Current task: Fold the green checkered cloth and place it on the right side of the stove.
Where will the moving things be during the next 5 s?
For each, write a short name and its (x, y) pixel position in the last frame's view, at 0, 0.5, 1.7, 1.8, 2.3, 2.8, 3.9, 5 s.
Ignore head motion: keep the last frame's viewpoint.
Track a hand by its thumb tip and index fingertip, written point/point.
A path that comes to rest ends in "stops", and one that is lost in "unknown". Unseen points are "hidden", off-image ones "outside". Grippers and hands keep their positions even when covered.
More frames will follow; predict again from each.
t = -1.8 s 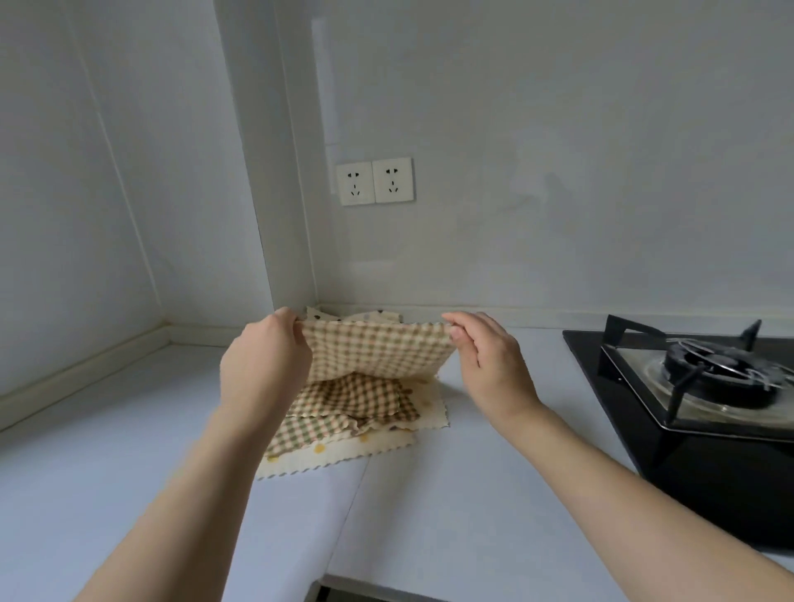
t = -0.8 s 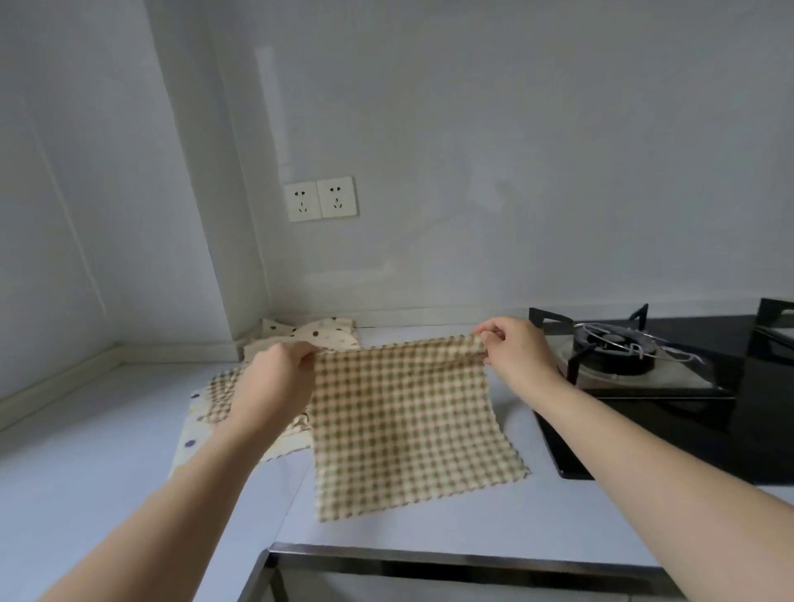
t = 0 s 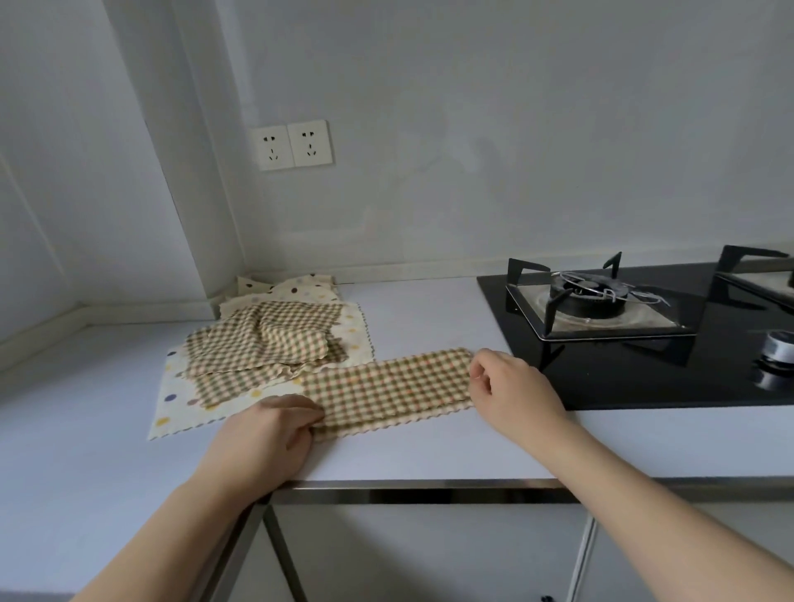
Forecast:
green checkered cloth: (387, 391) (397, 383) (395, 382) (395, 381) (393, 383) (398, 395) (375, 399) (394, 409)
left hand: (303, 434)/(323, 427) (413, 399)/(422, 384) (422, 410)/(428, 415) (421, 410)/(425, 414) (428, 415)/(427, 420) (376, 380)/(384, 363) (327, 439)/(334, 443) (325, 495)/(348, 457)
right hand: (476, 373)/(473, 378) (489, 376)/(486, 370) (484, 398)/(473, 394) (484, 400)/(475, 397) (482, 398)/(482, 410) (409, 368)/(419, 359) (371, 383)/(401, 352) (383, 491)/(392, 466)

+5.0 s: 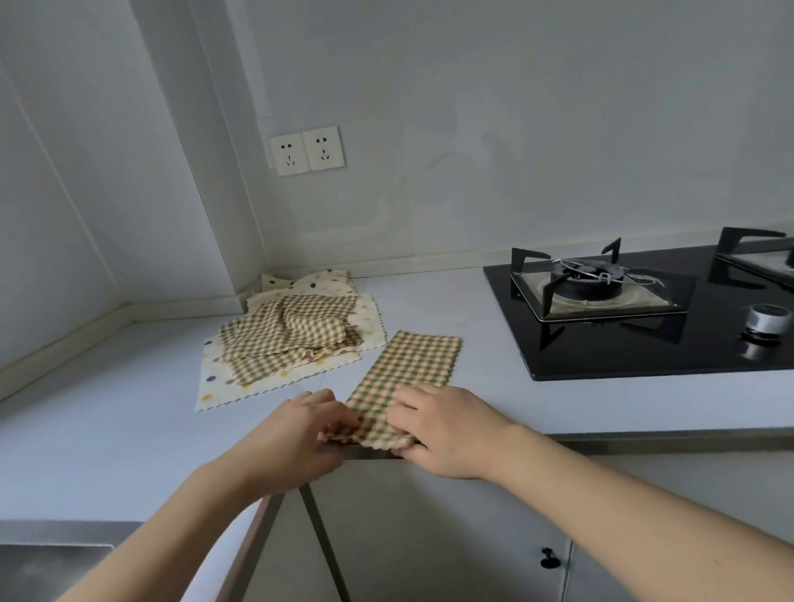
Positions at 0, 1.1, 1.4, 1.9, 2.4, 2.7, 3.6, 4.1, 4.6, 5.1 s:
green checkered cloth: (403, 379) (428, 365) (424, 366) (420, 360) (427, 359) (426, 358) (427, 363) (423, 363) (417, 369) (444, 329)
left hand: (346, 451)/(365, 420) (412, 327)/(414, 330) (411, 328)/(412, 323) (402, 355)/(407, 355) (396, 353)/(409, 351) (396, 354)/(408, 353) (405, 352)/(407, 352) (412, 354)/(407, 352) (403, 333)/(410, 334) (427, 275)/(435, 280)
right hand: (395, 446)/(402, 426) (451, 339)/(464, 344) (441, 330)/(441, 320) (417, 360)/(433, 355) (441, 370)/(443, 375) (454, 363)/(456, 378) (449, 370)/(456, 368) (433, 350)/(446, 358) (427, 349)/(447, 345) (460, 289)/(481, 301)

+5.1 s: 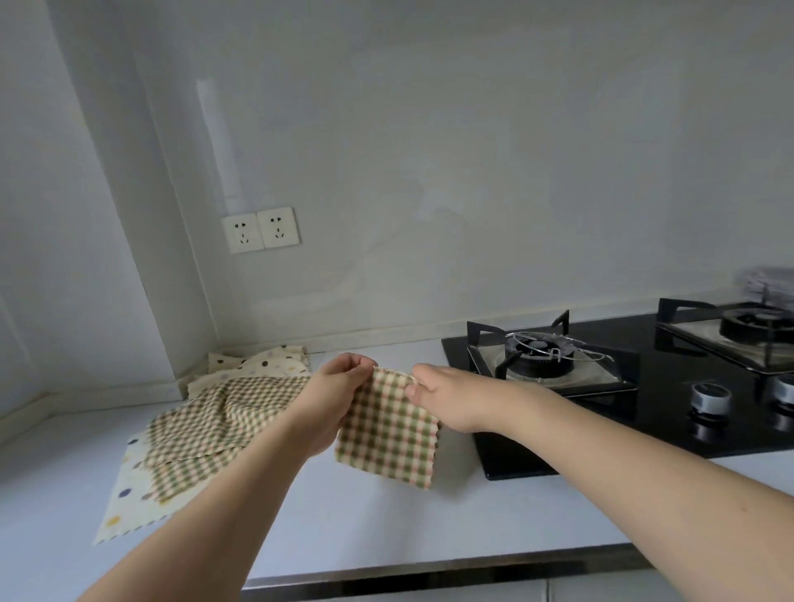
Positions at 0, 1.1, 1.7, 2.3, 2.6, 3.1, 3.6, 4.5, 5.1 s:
green checkered cloth: (388, 428) (548, 190) (773, 120) outside outside outside outside outside outside
left hand: (371, 367)/(379, 372) (532, 135)/(536, 138) (770, 49)/(765, 53) outside outside outside outside outside (781, 153)/(747, 156)
right hand: (404, 383)/(425, 397) (568, 135)/(573, 137) outside outside outside outside outside outside outside

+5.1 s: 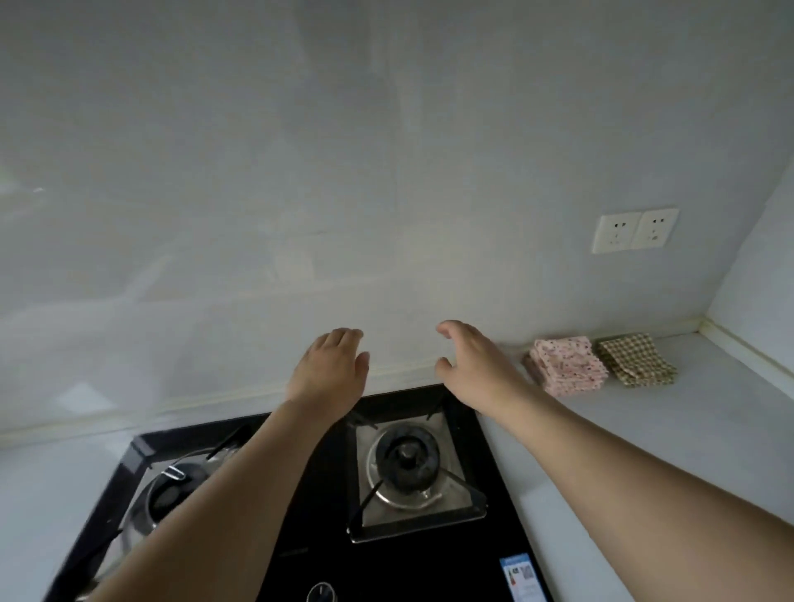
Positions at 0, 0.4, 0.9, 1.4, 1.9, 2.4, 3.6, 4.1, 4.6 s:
left hand: (367, 346)/(360, 322) (209, 385)/(210, 358) (36, 419)/(50, 391) outside outside outside outside outside outside
right hand: (441, 353)/(438, 319) (282, 387)/(285, 350) (111, 412)/(127, 375) outside outside outside outside outside outside

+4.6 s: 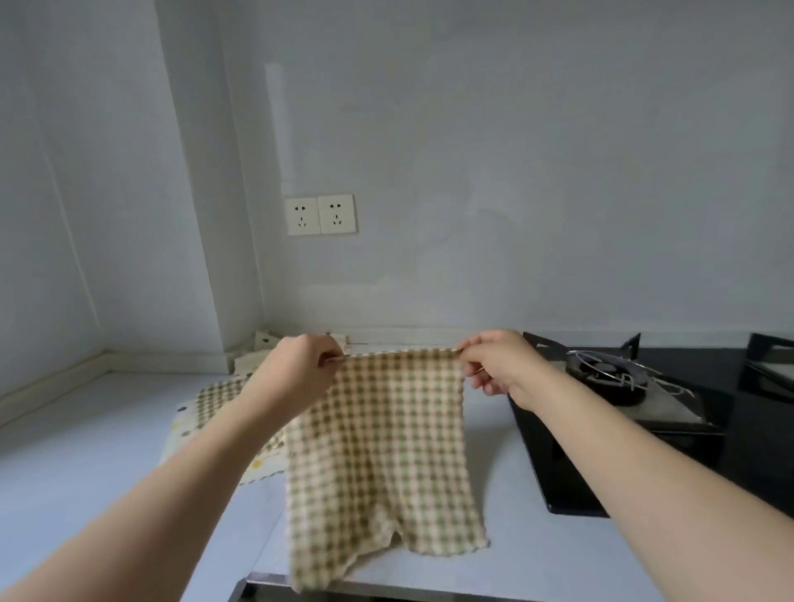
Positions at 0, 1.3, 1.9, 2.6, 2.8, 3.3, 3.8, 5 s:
green checkered cloth: (378, 449) (394, 478) (366, 485) (407, 478) (402, 497) (405, 482) (408, 480) (424, 488)
left hand: (338, 358)/(339, 362) (332, 519)/(336, 521) (303, 451)/(334, 448) (384, 506)/(376, 465) (368, 483)/(382, 468) (373, 556)/(370, 547) (383, 552)/(372, 559) (390, 514)/(394, 494)
right hand: (469, 363)/(458, 354) (474, 472)/(460, 475) (427, 445)/(424, 433) (445, 452)/(446, 419) (423, 447)/(436, 420) (398, 467)/(397, 448) (395, 476)/(396, 444) (439, 449)/(460, 423)

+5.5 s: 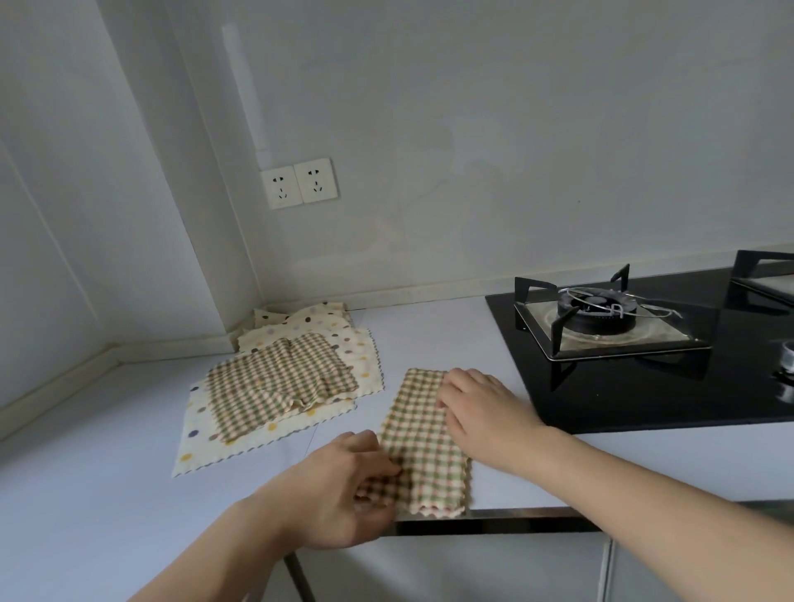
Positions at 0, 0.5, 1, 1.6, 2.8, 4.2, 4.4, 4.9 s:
green checkered cloth: (424, 441) (423, 433) (424, 399) (427, 407) (422, 407) (534, 171) (604, 111) outside
left hand: (396, 506)/(401, 476) (381, 477)/(385, 477) (394, 359)/(388, 379) (399, 372)/(397, 374) (400, 374)/(410, 370) (504, 154)/(508, 151) (565, 109)/(563, 108) outside
right hand: (443, 408)/(436, 402) (433, 468)/(463, 476) (444, 365)/(464, 375) (441, 372)/(448, 369) (436, 391)/(450, 387) (551, 159)/(546, 154) (626, 96)/(628, 76) outside

